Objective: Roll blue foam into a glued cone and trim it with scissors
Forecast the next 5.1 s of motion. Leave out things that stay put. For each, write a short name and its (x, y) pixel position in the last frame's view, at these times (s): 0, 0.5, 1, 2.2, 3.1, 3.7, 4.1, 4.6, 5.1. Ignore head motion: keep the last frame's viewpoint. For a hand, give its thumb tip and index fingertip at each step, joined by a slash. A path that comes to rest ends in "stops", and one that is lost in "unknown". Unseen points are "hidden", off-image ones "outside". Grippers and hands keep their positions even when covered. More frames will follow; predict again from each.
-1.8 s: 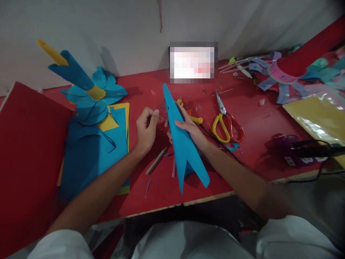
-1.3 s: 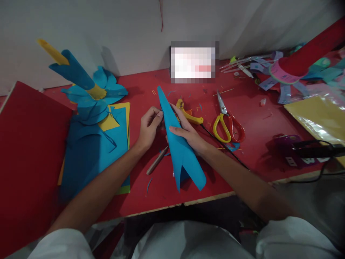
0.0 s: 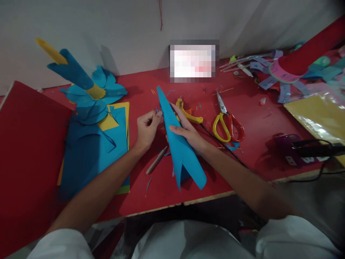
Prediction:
blue foam cone: (178, 141) (178, 141) (177, 140) (155, 131) (152, 134) stops
left hand: (164, 112)/(153, 127) (163, 111)/(153, 128) (168, 114)/(167, 121) (148, 99)/(163, 102) (151, 100)/(166, 106) (153, 100)/(166, 109) stops

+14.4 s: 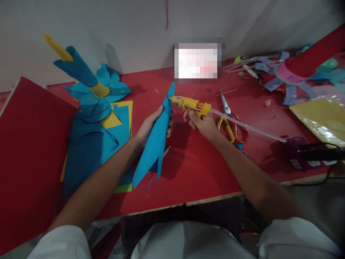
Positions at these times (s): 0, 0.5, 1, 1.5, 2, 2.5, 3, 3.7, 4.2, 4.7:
right hand: (190, 110)/(186, 119) (189, 109)/(188, 118) (188, 109)/(190, 120) (188, 112)/(187, 121) (188, 111)/(186, 119) (186, 113)/(185, 119) (187, 111)/(185, 118) (185, 114)/(183, 119) (185, 113)/(184, 119) (182, 116)/(181, 117)

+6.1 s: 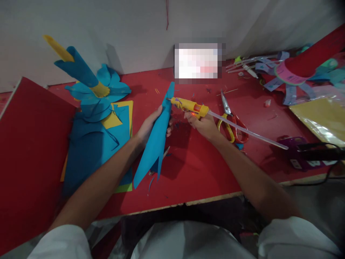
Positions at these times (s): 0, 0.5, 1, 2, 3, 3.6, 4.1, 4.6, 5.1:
yellow hot glue gun: (191, 106) (189, 110) (190, 109) (190, 108) (192, 107) (191, 108) (190, 108) (196, 101) (195, 103)
right hand: (185, 112)/(185, 119) (182, 116)/(182, 120) (183, 115)/(185, 120) (184, 113)/(185, 120) (187, 112)/(183, 116) (186, 114)/(184, 119) (184, 113)/(183, 118) (192, 106)/(188, 116) (189, 109)/(186, 111)

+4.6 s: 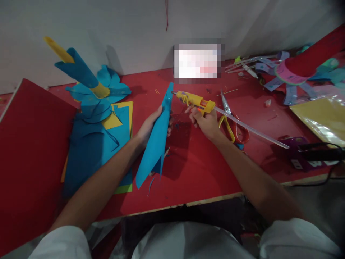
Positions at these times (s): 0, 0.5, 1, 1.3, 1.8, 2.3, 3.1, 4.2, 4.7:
blue foam cone: (158, 135) (159, 135) (158, 133) (155, 131) (156, 130) (159, 125) (166, 117) (164, 113) (168, 113)
yellow hot glue gun: (196, 101) (195, 104) (186, 108) (185, 108) (181, 113) (179, 107) stops
left hand: (165, 102)/(172, 113) (162, 101)/(174, 108) (159, 99)/(171, 109) (150, 95)/(163, 105) (147, 96)/(161, 104) (142, 96)/(158, 106) (157, 101)/(168, 105) (161, 104)/(163, 103) (160, 104)/(164, 104)
right hand: (192, 106)/(188, 116) (188, 110)/(186, 112) (181, 116)/(185, 114) (188, 117)/(187, 108) (197, 114)/(187, 108) (173, 134)/(167, 115) (183, 121)/(172, 117) (191, 116)/(177, 114) (192, 112)/(186, 106)

